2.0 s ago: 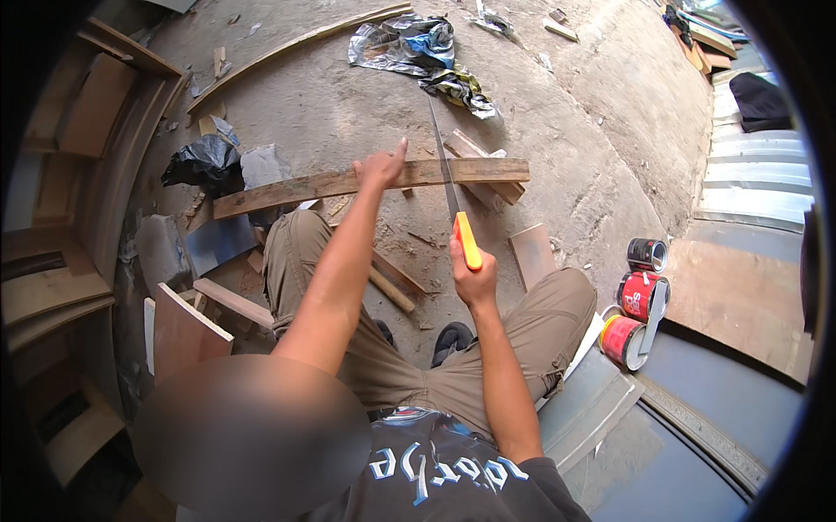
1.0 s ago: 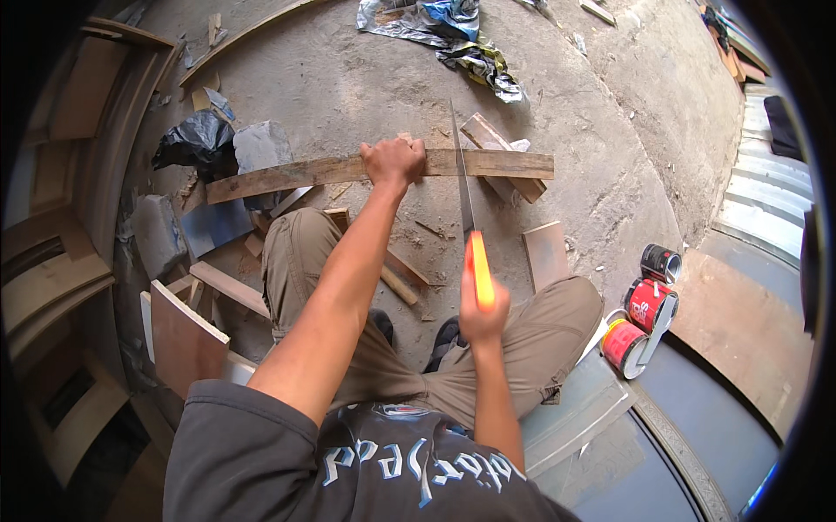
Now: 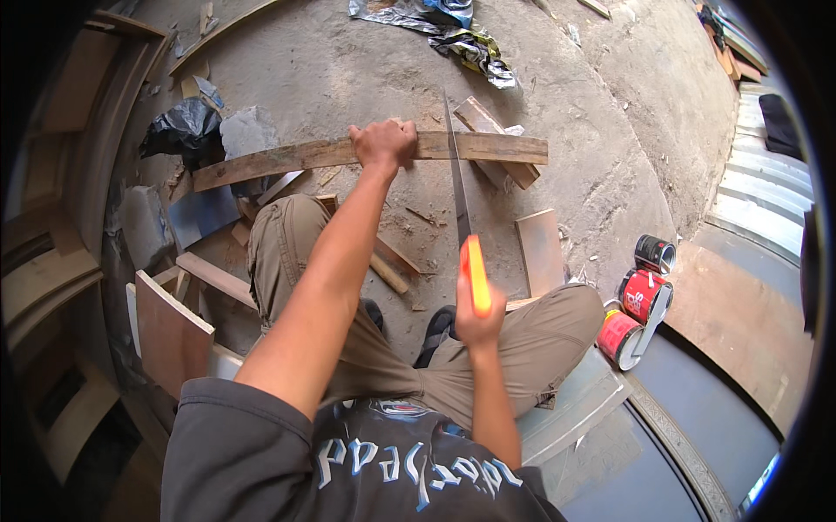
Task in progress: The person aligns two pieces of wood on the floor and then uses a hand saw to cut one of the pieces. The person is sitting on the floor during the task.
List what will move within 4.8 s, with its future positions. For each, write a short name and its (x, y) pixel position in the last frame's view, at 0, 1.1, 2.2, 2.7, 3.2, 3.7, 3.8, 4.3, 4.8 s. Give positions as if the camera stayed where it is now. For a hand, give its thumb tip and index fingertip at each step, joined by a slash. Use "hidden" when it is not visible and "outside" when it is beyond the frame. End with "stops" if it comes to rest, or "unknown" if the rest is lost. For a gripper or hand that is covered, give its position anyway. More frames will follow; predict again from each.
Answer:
hand saw with orange handle: (465, 224) (460, 230) (462, 222) (460, 172) (464, 166) (468, 159) (463, 181) (465, 160) (453, 252)
left hand: (404, 126)/(392, 140) (426, 122)/(413, 137) (422, 124)/(409, 139) (424, 124)/(412, 140) (428, 123)/(416, 138) (430, 122)/(415, 137) (426, 122)/(412, 138) (426, 125)/(412, 140) (427, 118)/(414, 132)
right hand: (460, 279)/(461, 289) (448, 290)/(453, 310) (453, 281)/(456, 295) (449, 220)/(453, 242) (452, 211)/(456, 234) (458, 201)/(463, 226) (455, 235)/(459, 254) (453, 213)/(459, 234) (436, 310)/(438, 322)

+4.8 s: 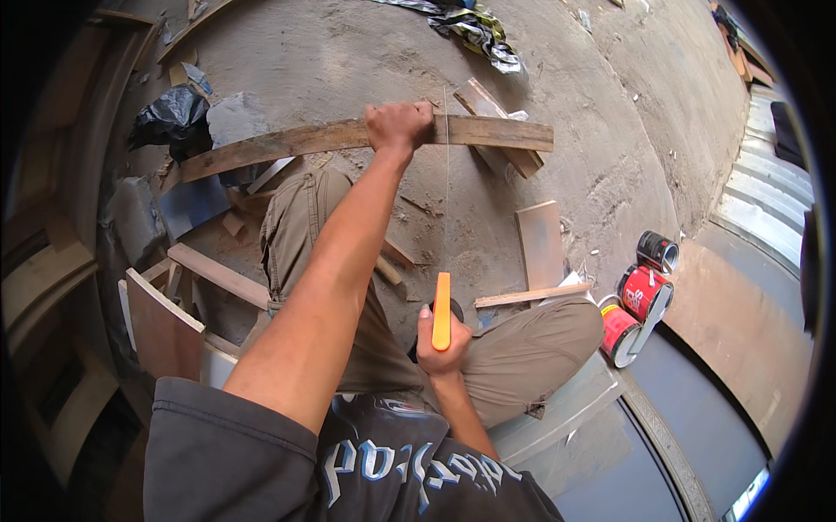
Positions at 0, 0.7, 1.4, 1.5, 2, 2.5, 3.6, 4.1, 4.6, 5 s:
hand saw with orange handle: (444, 248) (457, 189) (464, 236) (461, 179) (463, 196) (462, 199) (459, 158) (456, 166) (464, 178) (462, 247)
right hand: (426, 309)/(428, 321) (449, 243)/(449, 254) (461, 295)/(461, 293) (459, 233)/(458, 246) (464, 254)/(461, 262) (461, 261)/(459, 268) (454, 209)/(453, 222) (455, 218)/(454, 228) (462, 233)/(461, 245) (460, 312)/(458, 312)

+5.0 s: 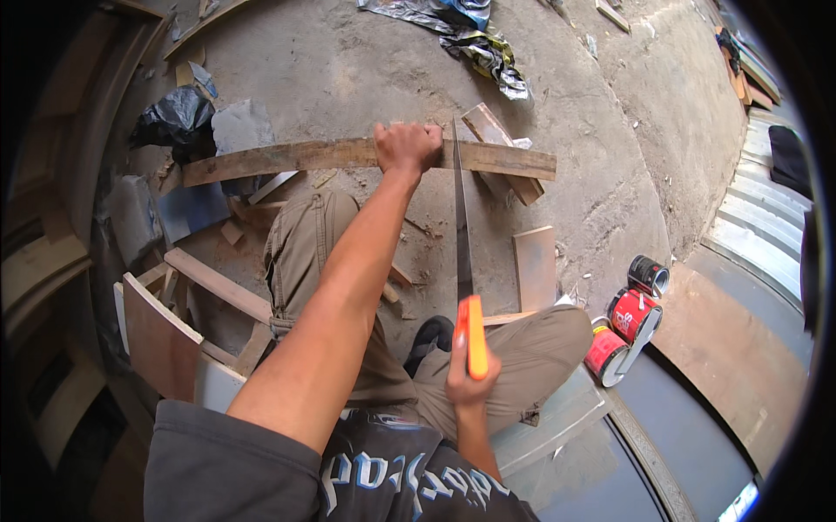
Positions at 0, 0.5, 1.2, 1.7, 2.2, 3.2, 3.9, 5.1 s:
hand saw with orange handle: (465, 271) (470, 269) (472, 181) (473, 164) (466, 207) (468, 196) (466, 237) (469, 216)
right hand: (460, 334)/(458, 334) (465, 325)/(463, 326) (466, 224)/(464, 235) (466, 205)/(466, 225) (458, 260)/(457, 273) (463, 243)/(461, 256) (460, 301)/(459, 301) (468, 274)/(464, 282)

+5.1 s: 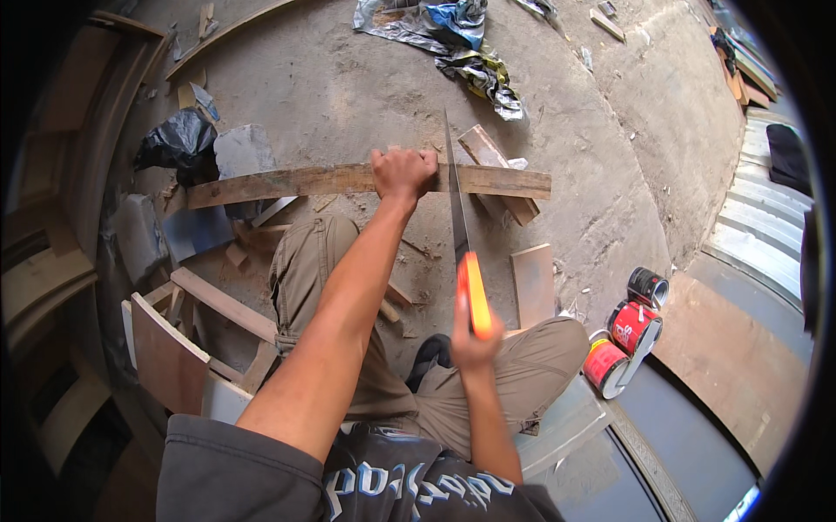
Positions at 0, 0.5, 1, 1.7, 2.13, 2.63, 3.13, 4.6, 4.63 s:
hand saw with orange handle: (462, 240) (461, 234) (459, 234) (464, 212) (465, 210) (459, 195) (458, 249) (459, 226) (458, 230)
long wooden plank: (368, 177) (367, 178) (367, 177) (372, 177) (368, 145) (361, 143) (365, 168) (371, 191) (370, 191)
left hand: (423, 152)/(407, 166) (423, 151)/(409, 164) (423, 149)/(408, 163) (427, 152)/(416, 164) (416, 120)/(406, 136) (414, 109)/(400, 126) (423, 143)/(408, 156) (427, 173)/(411, 186) (426, 173)/(410, 186)
right hand: (462, 297)/(459, 304) (457, 289)/(456, 297) (455, 290)/(453, 291) (460, 260)/(457, 266) (451, 265)/(452, 276) (453, 248)/(453, 250) (448, 302)/(451, 307) (445, 270)/(445, 288) (442, 288)/(442, 304)

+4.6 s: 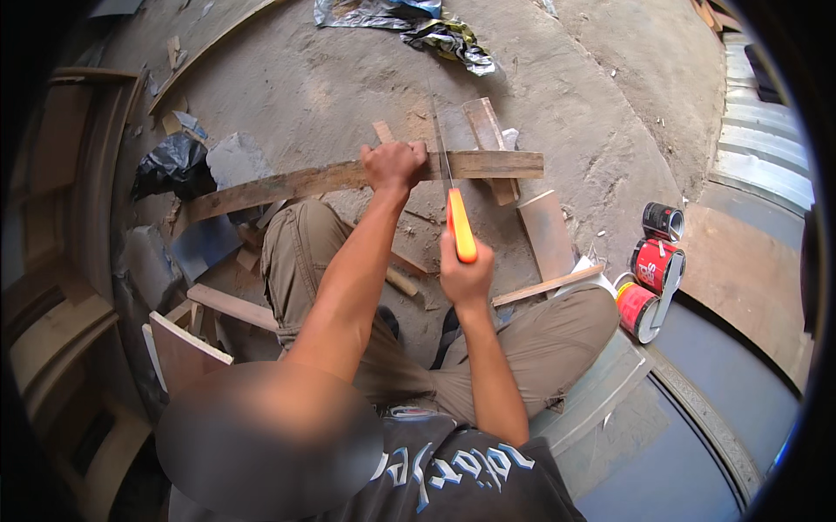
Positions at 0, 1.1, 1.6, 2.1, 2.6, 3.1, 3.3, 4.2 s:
hand saw with orange handle: (451, 187) (474, 189) (478, 203) (478, 217) (479, 231) (471, 184) (490, 186) (570, 205)
long wooden plank: (361, 174) (369, 153) (369, 162) (369, 168) (370, 168) (373, 162) (370, 164) (383, 183)
left hand: (411, 145)/(399, 161) (426, 121)/(413, 135) (421, 130)/(406, 143) (420, 141)/(405, 156) (419, 139)/(406, 155) (423, 134)/(411, 149) (424, 135)/(412, 151) (449, 180)/(421, 164)
right hand: (446, 246)/(450, 264) (475, 245)/(479, 259) (476, 262)/(478, 279) (480, 270)/(479, 285) (479, 278)/(479, 291) (468, 233)/(471, 249) (499, 185)/(504, 213) (539, 243)/(536, 244)

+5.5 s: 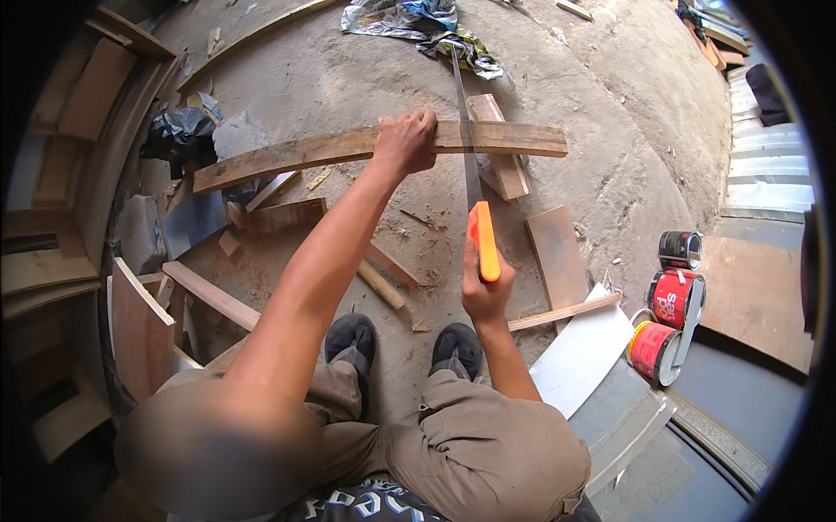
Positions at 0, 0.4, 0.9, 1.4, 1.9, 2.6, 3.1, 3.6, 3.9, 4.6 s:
hand saw with orange handle: (475, 193) (480, 223) (496, 247) (515, 292) (571, 220) (577, 231) (577, 231) (593, 213) (650, 115) (470, 187)
long wooden plank: (374, 141) (371, 140) (369, 141) (364, 147) (375, 150) (375, 151) (366, 160) (370, 168) (373, 178) (372, 185)
short wooden block: (498, 149) (498, 149) (498, 149) (498, 149) (498, 149) (518, 159) (508, 157) stops
left hand: (425, 142)/(427, 123) (420, 134)/(420, 124) (419, 141)/(416, 128) (414, 144)/(407, 129) (415, 152)/(408, 135) (411, 156)/(407, 137) (439, 153)/(414, 137) (420, 133)/(407, 145) (423, 143)/(413, 163) (427, 151)/(419, 171)
right hand: (469, 252)/(468, 258) (474, 284)/(475, 295) (490, 300)/(491, 312) (499, 326)/(502, 324) (527, 243)/(562, 234) (532, 189)/(547, 164) (534, 212)/(562, 199) (579, 251)/(584, 252) (677, 193)/(668, 219) (474, 301)/(494, 322)

